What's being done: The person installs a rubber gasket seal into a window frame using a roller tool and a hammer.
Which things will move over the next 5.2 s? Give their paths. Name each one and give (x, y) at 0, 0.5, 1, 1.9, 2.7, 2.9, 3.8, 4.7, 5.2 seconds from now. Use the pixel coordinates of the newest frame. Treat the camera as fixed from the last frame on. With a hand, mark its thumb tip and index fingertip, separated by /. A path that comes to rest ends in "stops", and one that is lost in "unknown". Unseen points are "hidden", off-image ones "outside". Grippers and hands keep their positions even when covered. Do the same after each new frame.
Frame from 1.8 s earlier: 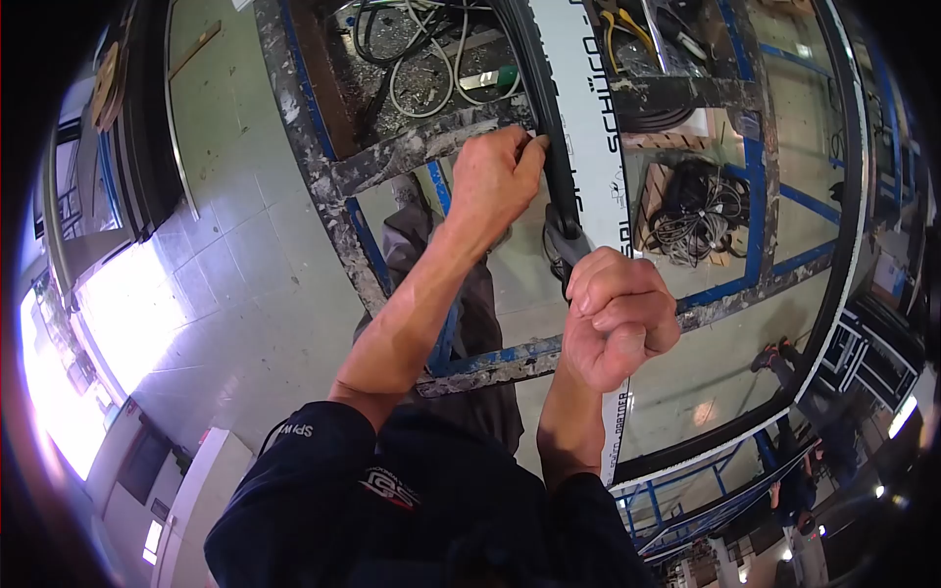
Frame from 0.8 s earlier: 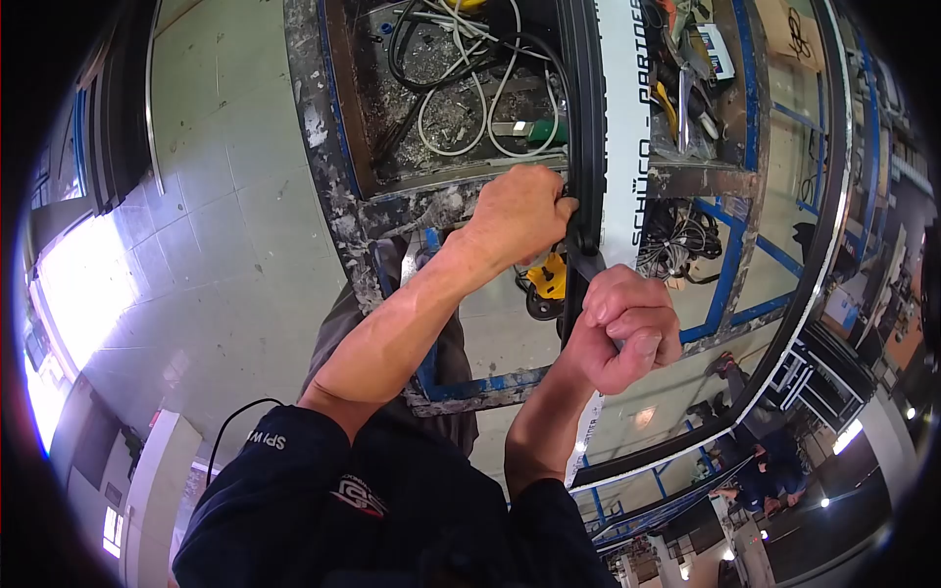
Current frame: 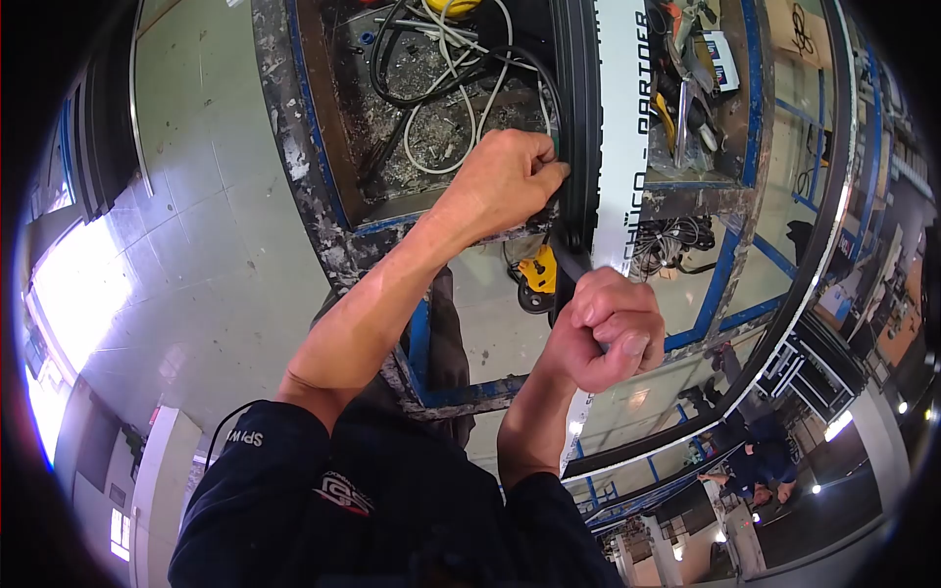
gray-handled roller tool: (578, 268) (581, 226) (593, 201) (583, 182) (608, 178) (610, 189) (598, 169) (604, 147) (603, 142)
black rubber gasket strip: (563, 135) (561, 67) (564, 47) (556, 33) (559, 33) (559, 33) (556, 36) (558, 30) (560, 28)
left hand: (562, 166)/(536, 182) (561, 82)/(555, 45) (565, 63)/(562, 3) (558, 53)/outside (560, 53)/outside (559, 55)/outside (555, 54)/outside (558, 53)/outside (562, 47)/(549, 0)
right hand: (633, 326)/(603, 328) (642, 295)/(605, 299) (636, 252)/(602, 269) (639, 243)/(597, 257) (638, 249)/(598, 266) (641, 261)/(606, 275) (640, 244)/(606, 258) (649, 224)/(598, 240) (635, 209)/(610, 227)

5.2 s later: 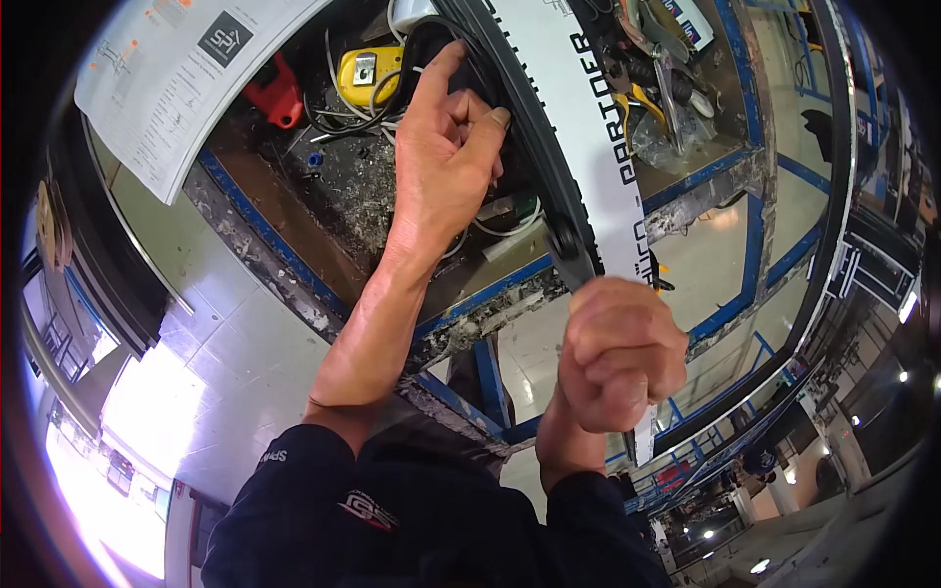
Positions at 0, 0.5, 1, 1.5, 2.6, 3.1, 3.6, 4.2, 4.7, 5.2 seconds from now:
gray-handled roller tool: (576, 270) (579, 278) (580, 257) (565, 240) (589, 275) (581, 265) (569, 237) (561, 232) (568, 248) (556, 220)
left hand: (503, 117)/(465, 55) (499, 106)/(459, 48) (493, 104)/(460, 48) (497, 106)/(460, 48) (497, 105)/(452, 39) (492, 101)/(451, 40) (494, 102)/(450, 45) (487, 103)/(452, 47) (492, 102)/(462, 64) (491, 105)/(465, 70)
right hand: (616, 360)/(601, 362) (623, 406)/(599, 366) (624, 399)/(588, 348) (621, 387)/(587, 342) (576, 397)/(586, 373) (578, 393)/(584, 368) (577, 374)/(579, 348) (602, 354)/(583, 332) (622, 392)/(589, 345) (612, 376)/(578, 334)

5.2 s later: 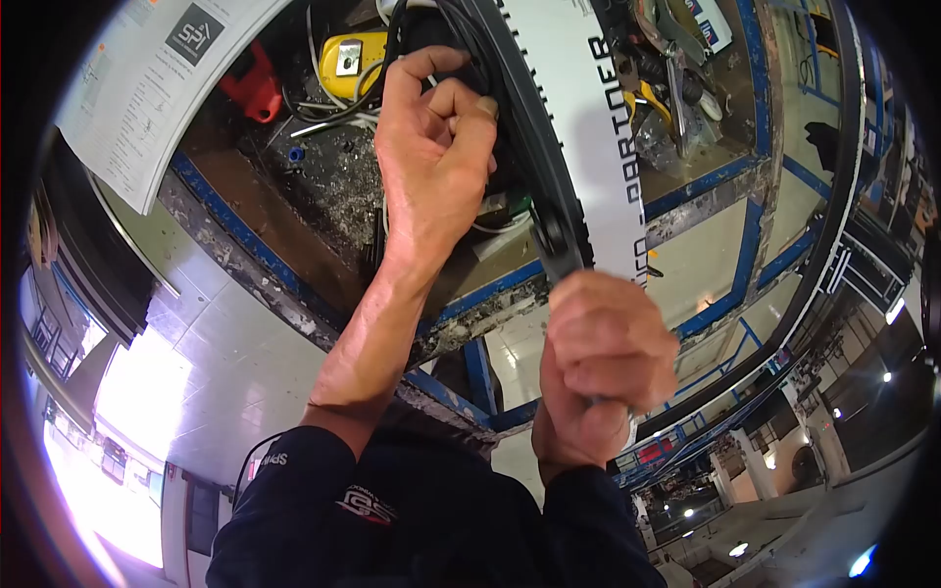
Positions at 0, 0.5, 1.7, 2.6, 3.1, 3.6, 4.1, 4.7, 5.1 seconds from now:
gray-handled roller tool: (560, 262) (581, 301) (569, 349) (570, 347) (567, 349) (526, 341) (542, 337) (564, 328) (570, 333)
black rubber gasket strip: (484, 79) (488, 191) (535, 201) (524, 193) (529, 180) (530, 141) (511, 147) (525, 143) (515, 147)
left hand: (491, 109)/(463, 66) (498, 250)/(471, 230) (558, 235)/(521, 248) (533, 219)/(541, 206) (533, 205)/(529, 194) (522, 163)/(524, 166) (511, 162)/(490, 178) (545, 167)/(519, 183) (531, 177)/(518, 194)
right hand: (606, 438)/(574, 378) (588, 457)/(578, 401) (597, 468)/(580, 411) (594, 469)/(579, 408) (593, 470)/(579, 408) (588, 460)/(571, 398) (592, 434)/(573, 391) (585, 447)/(574, 392) (581, 450)/(575, 393)

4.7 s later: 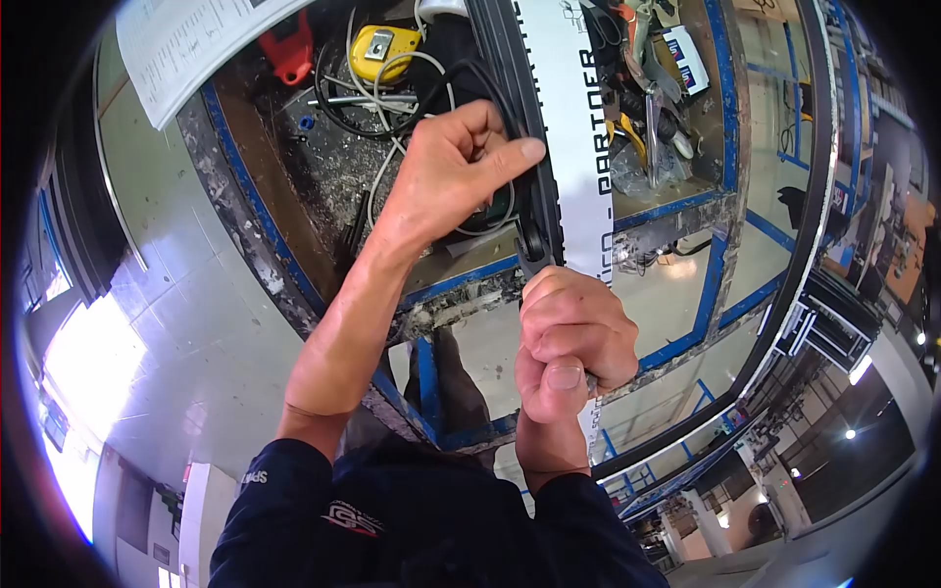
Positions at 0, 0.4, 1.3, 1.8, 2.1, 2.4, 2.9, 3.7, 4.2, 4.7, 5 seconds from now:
gray-handled roller tool: (538, 262) (544, 265) (511, 243) (539, 203) (528, 187) (539, 222) (567, 259) (499, 135) (501, 165) (461, 71) (441, 63)
black rubber gasket strip: (516, 129) (507, 135) (480, 48) (479, 47) (477, 45) (477, 46) (477, 48) (478, 48) (483, 49) (486, 43) (480, 37)
left hand: (530, 150)/(506, 164) (517, 161)/(502, 177) (486, 61)/(479, 65) (492, 67)/(487, 69) (495, 61)/(490, 64) (490, 64)/(486, 66) (489, 63)/(480, 67) (489, 68)/(483, 71) (490, 69)/(482, 67) (491, 65)/(483, 55) (486, 54)/(480, 51)
right hand: (557, 378)/(543, 344) (553, 383)/(544, 343) (567, 351)/(541, 326) (566, 323)/(545, 301) (552, 311)/(534, 289) (561, 335)/(542, 311) (557, 373)/(538, 345) (542, 231)/(526, 235) (544, 255)/(520, 254) (523, 115)/(503, 147) (520, 93)/(498, 147)

